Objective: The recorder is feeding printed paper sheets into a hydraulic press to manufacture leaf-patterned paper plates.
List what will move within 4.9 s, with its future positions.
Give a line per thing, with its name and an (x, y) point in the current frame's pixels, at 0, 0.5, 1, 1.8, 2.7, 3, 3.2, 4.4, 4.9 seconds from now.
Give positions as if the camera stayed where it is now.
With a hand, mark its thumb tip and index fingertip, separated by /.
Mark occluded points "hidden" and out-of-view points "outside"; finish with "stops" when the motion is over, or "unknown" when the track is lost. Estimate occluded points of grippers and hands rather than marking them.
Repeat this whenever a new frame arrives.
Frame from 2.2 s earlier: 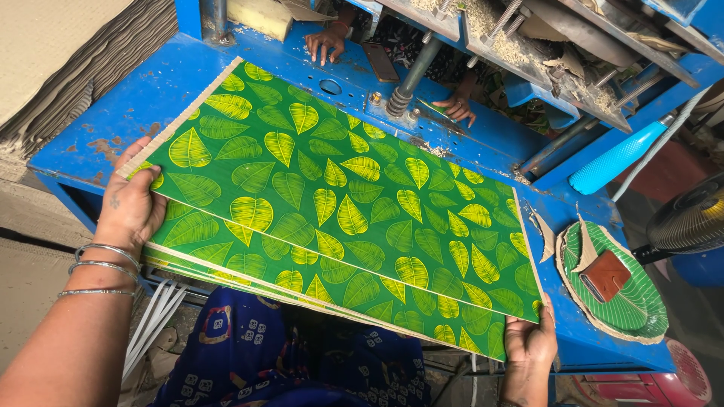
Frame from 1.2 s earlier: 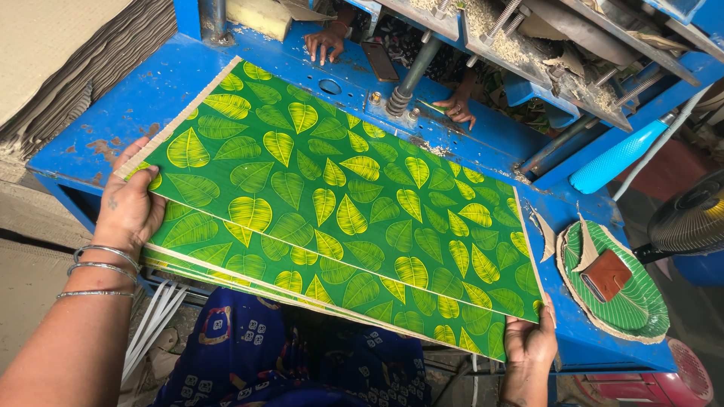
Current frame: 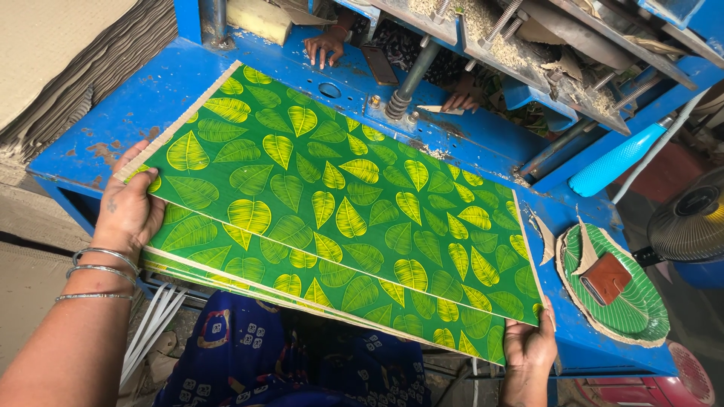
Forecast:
green leaf-patterned paper sheet: (338, 196) (338, 196) (341, 194) (359, 157) (365, 140) (372, 130) (387, 86) (428, 60) (433, 51)
left hand: (153, 171)/(148, 142) (152, 168)/(143, 136) (37, 140)/(44, 85) outside outside/(33, 86) (25, 101)/(57, 58) (160, 38)/outside unknown
right hand: (549, 311)/(541, 294) (543, 309)/(550, 294) (701, 378)/(662, 357) (676, 315)/(714, 313) (683, 299)/(713, 273) unknown

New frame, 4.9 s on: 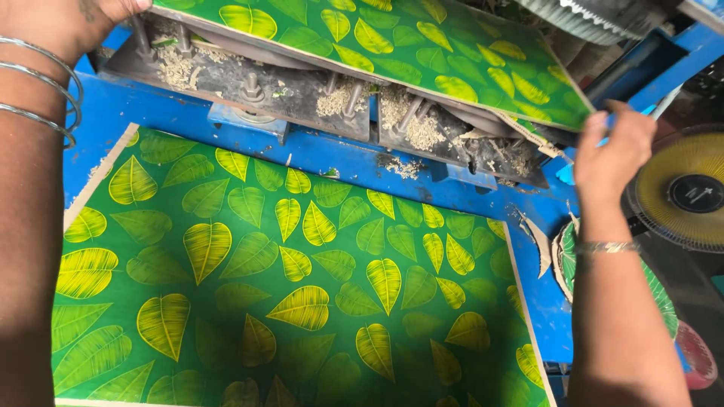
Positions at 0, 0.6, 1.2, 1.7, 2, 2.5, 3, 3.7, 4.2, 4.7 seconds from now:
green leaf-patterned paper sheet: (396, 45) (393, 36) (399, 21) (401, 9) outside hidden hidden hidden hidden hidden
green leaf-patterned paper sheet: (300, 266) (300, 266) (300, 266) (300, 266) (300, 266) (300, 266) (294, 248) (324, 227) (309, 225) (315, 214)
triangular brown paper scrap: (534, 137) (471, 242) (448, 254) (448, 254) (448, 254) (441, 243) (434, 111) stops
left hand: (147, 5)/(118, 1) (133, 4)/outside outside unknown
right hand: (586, 126)/(597, 116) (497, 235)/(497, 212) (624, 111)/(620, 111) (641, 98)/(629, 96) (646, 97)/(635, 97) (445, 293)/(435, 284) (471, 290)/(488, 264) unknown

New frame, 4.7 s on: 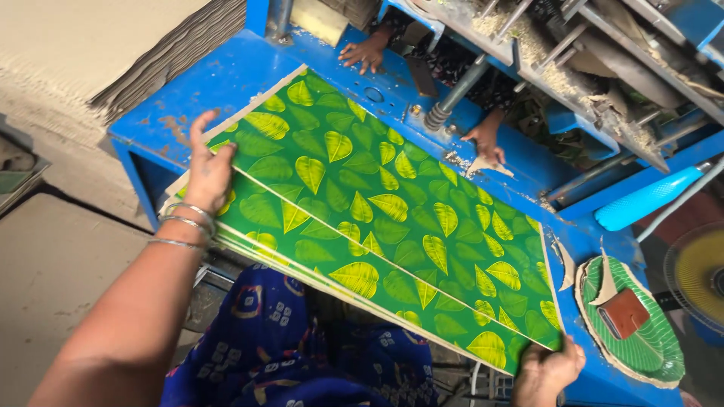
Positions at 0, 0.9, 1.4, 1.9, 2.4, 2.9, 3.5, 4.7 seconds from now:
left hand: (234, 146)/(216, 117) (219, 148)/(218, 119) (225, 149)/(226, 120) stops
right hand: (579, 335)/(572, 334) (577, 336)/(572, 321) stops

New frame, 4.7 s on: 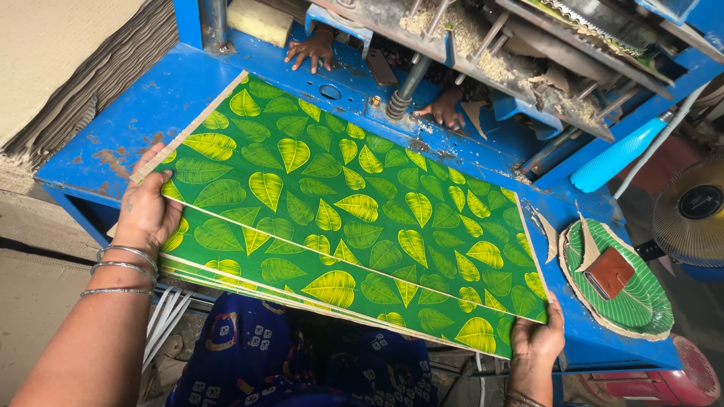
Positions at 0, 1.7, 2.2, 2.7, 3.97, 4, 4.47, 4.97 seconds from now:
green leaf-patterned paper sheet: (355, 194) (387, 149) (382, 151) (378, 147) (381, 152) (381, 152) (382, 152) (380, 126)
left hand: (168, 174)/(164, 144) (2, 147)/(40, 110) unknown
right hand: (554, 305)/(548, 289) outside/(718, 295) outside/(701, 296) outside/(700, 286) outside/(695, 282) outside/(695, 282) outside/(691, 281) outside/(691, 260)

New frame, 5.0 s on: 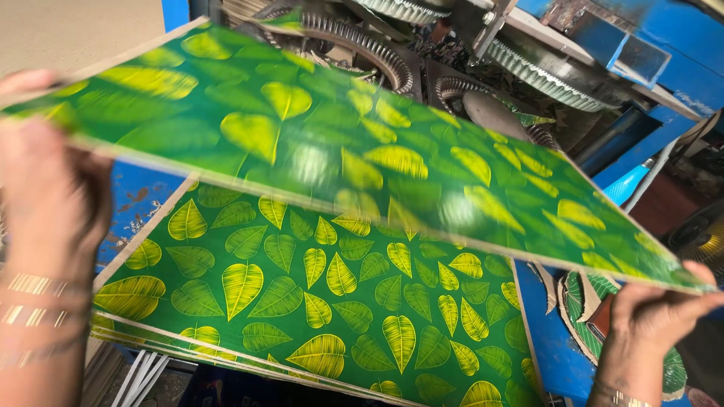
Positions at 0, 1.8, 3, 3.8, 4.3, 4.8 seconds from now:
green leaf-patterned paper sheet: (379, 153) (440, 27) hidden hidden hidden hidden
green leaf-patterned paper sheet: (322, 288) (322, 288) (363, 238) (389, 256) (375, 250) (376, 232)
left hand: (62, 106)/(63, 84) (273, 33)/(251, 8) (125, 263)/(113, 263) (120, 251)/(108, 253) (138, 210)/(130, 211) (158, 222)/(159, 194)
right hand: (713, 305)/(679, 278) (571, 218)/(599, 204) (541, 353)/(545, 362) (582, 328)/(586, 326) (543, 335)/(559, 317) (540, 331)/(537, 317)

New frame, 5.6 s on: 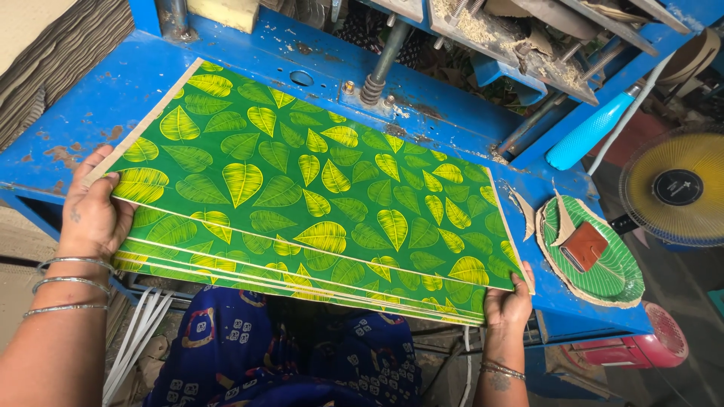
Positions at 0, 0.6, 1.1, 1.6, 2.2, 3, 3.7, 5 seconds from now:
green leaf-patterned paper sheet: (320, 175) (319, 176) (318, 176) (318, 175) (318, 176) (319, 176) (317, 176) (331, 131)
left hand: (114, 175)/(111, 147) (113, 176)/(109, 147) (112, 176)/(107, 147) (112, 175)/(108, 146) (113, 174)/(110, 146) (114, 172)/(111, 145) (119, 174)/(111, 143) outside
right hand: (515, 275)/(525, 261) (517, 275)/(524, 261) (517, 275)/(525, 261) (518, 275)/(525, 261) (518, 276)/(525, 262) (518, 277)/(524, 263) (518, 272)/(531, 258) outside/(709, 288)

